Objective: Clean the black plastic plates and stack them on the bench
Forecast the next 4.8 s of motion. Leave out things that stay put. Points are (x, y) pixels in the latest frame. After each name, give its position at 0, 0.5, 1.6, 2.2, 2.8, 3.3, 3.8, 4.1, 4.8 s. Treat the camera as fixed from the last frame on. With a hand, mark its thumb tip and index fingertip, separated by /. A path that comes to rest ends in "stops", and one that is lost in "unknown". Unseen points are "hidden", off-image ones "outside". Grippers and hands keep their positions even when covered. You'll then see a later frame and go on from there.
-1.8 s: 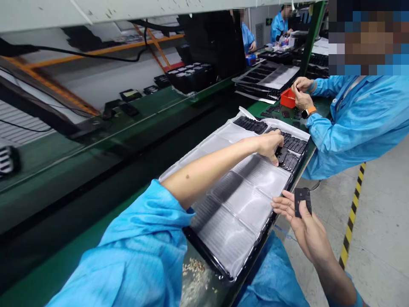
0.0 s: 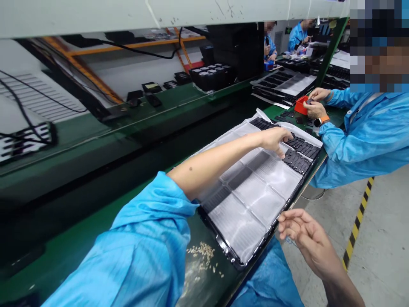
pile of small tan scraps: (202, 256) hidden (183, 283) hidden hidden hidden hidden (169, 298) (169, 298)
left hand: (281, 158)/(291, 143) (189, 215)/(193, 196) (135, 279)/(130, 246) (197, 260)/(186, 231) (202, 245)/(183, 230) (207, 237)/(195, 219) (188, 251)/(196, 225) outside/(172, 270) (138, 296)/(158, 259)
right hand: (288, 229)/(284, 218) (194, 302)/outside (207, 269)/(209, 240) (206, 270)/(209, 240) (210, 264)/(209, 244) (214, 263)/(212, 240) (202, 248)/(203, 226) (211, 252)/(209, 234) (184, 269)/(184, 240)

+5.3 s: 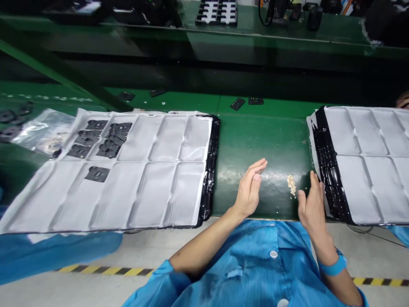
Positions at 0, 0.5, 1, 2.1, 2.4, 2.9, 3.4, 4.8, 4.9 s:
black plastic plate: (238, 104) (238, 104) (238, 104) (238, 104) (238, 104) (260, 101) (290, 132) (293, 186) (293, 186)
pile of small tan scraps: (291, 184) (291, 184) (286, 179) (279, 179) (283, 181) stops
left hand: (258, 175)/(268, 167) (263, 181)/(272, 174) (255, 183)/(265, 174) (252, 190)/(264, 184) (241, 160)/(244, 162) (265, 107)/(261, 102) (282, 131)/(282, 139) (286, 194)/(279, 199) (285, 194)/(279, 199)
right hand: (299, 190)/(311, 171) (300, 201)/(316, 182) (276, 189)/(297, 171) (279, 184)/(288, 162) (300, 181)/(296, 169) (307, 179)/(297, 187) (319, 180)/(306, 175) (298, 182)/(290, 185) (298, 183)/(290, 186)

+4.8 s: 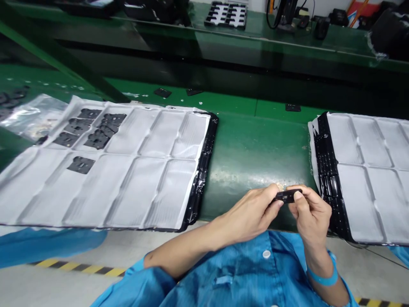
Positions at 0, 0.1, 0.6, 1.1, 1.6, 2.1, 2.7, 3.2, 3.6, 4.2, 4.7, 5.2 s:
black plastic plate: (288, 196) (288, 196) (288, 194) (288, 195) (284, 192) (283, 190) (279, 192) (280, 192) (283, 192) (286, 191) (286, 192) (303, 185)
left hand: (281, 203)/(273, 209) (280, 203)/(273, 208) (278, 200)/(274, 207) (278, 201)/(276, 207) (275, 198)/(273, 203) (272, 187)/(277, 197) (271, 182)/(277, 192) (274, 183)/(278, 193) (275, 184)/(280, 192) (279, 183)/(283, 190) (277, 185)/(284, 191) (279, 194)/(287, 194)
right hand: (295, 191)/(286, 193) (295, 191)/(286, 194) (295, 191)/(284, 192) (294, 191)/(284, 194) (293, 197)/(282, 190) (290, 194)/(288, 207) (286, 197)/(283, 210) (287, 197)/(283, 206) (289, 197)/(285, 207) (290, 196)/(286, 206) (291, 197)/(287, 206) (309, 190)/(303, 198)

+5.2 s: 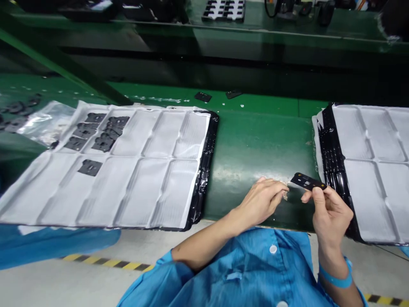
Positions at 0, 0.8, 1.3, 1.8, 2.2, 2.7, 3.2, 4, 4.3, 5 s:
black plastic plate: (307, 182) (298, 187) (296, 189) (293, 191) (291, 192) (287, 193) (288, 195) (287, 198) (284, 198) (281, 199)
left hand: (283, 191)/(291, 191) (290, 184)/(294, 184) (286, 184)/(296, 187) (285, 185)/(296, 187) (284, 184)/(296, 190) (280, 184)/(291, 189) (281, 186)/(292, 192) (280, 192)/(292, 197) (277, 192)/(289, 196) (274, 192)/(283, 201)
right hand: (314, 187)/(308, 196) (304, 193)/(300, 198) (301, 193)/(297, 200) (299, 193)/(296, 203) (298, 195)/(295, 206) (295, 195)/(295, 187) (298, 190)/(295, 192) (298, 190)/(295, 196) (294, 193)/(290, 193) (291, 194)/(291, 199)

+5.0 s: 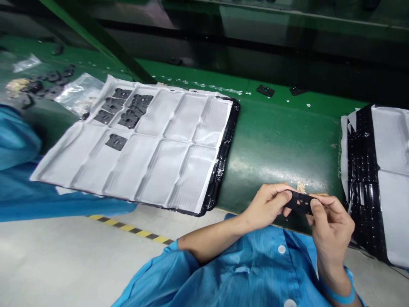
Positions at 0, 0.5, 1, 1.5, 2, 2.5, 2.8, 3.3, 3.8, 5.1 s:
black plastic plate: (300, 202) (272, 146) (281, 138) (275, 138) stops
black plastic plate: (265, 90) (265, 90) (265, 90) (280, 85) (294, 85) hidden hidden hidden (356, 224) hidden
left hand: (294, 193)/(302, 204) (273, 139)/(280, 140) (277, 132)/(279, 131) (268, 100)/(271, 96) (280, 101)/(283, 98) (308, 195)/(312, 193) (296, 205)/(284, 210) (300, 205)/(291, 216) (296, 206)/(293, 216) (295, 182)/(287, 198)
right hand: (312, 198)/(310, 203) (333, 191)/(321, 191) (328, 191)/(317, 189) (317, 190)/(313, 187) (318, 189)/(313, 189) (320, 190)/(304, 183) (315, 205)/(305, 193) (311, 206)/(304, 198) (309, 201)/(298, 202) (306, 197)/(298, 182)

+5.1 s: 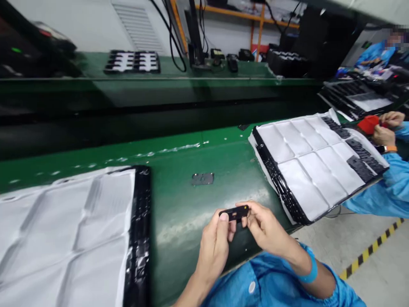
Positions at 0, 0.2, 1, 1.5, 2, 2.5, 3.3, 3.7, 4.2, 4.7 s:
black plastic plate: (234, 214) (235, 211) (239, 215) (237, 217) (239, 217) (241, 214) stops
left hand: (225, 213)/(232, 231) (229, 211)/(234, 226) (228, 213)/(241, 213) (223, 212)/(238, 217) (228, 216)/(240, 216) (236, 216)/(241, 214) (231, 210)/(242, 214) stops
right hand: (245, 217)/(233, 209) (244, 213)/(236, 207) (248, 213)/(243, 220) (245, 216)/(241, 221) (247, 215)/(244, 223) (250, 214)/(247, 223) (250, 213)/(249, 223) stops

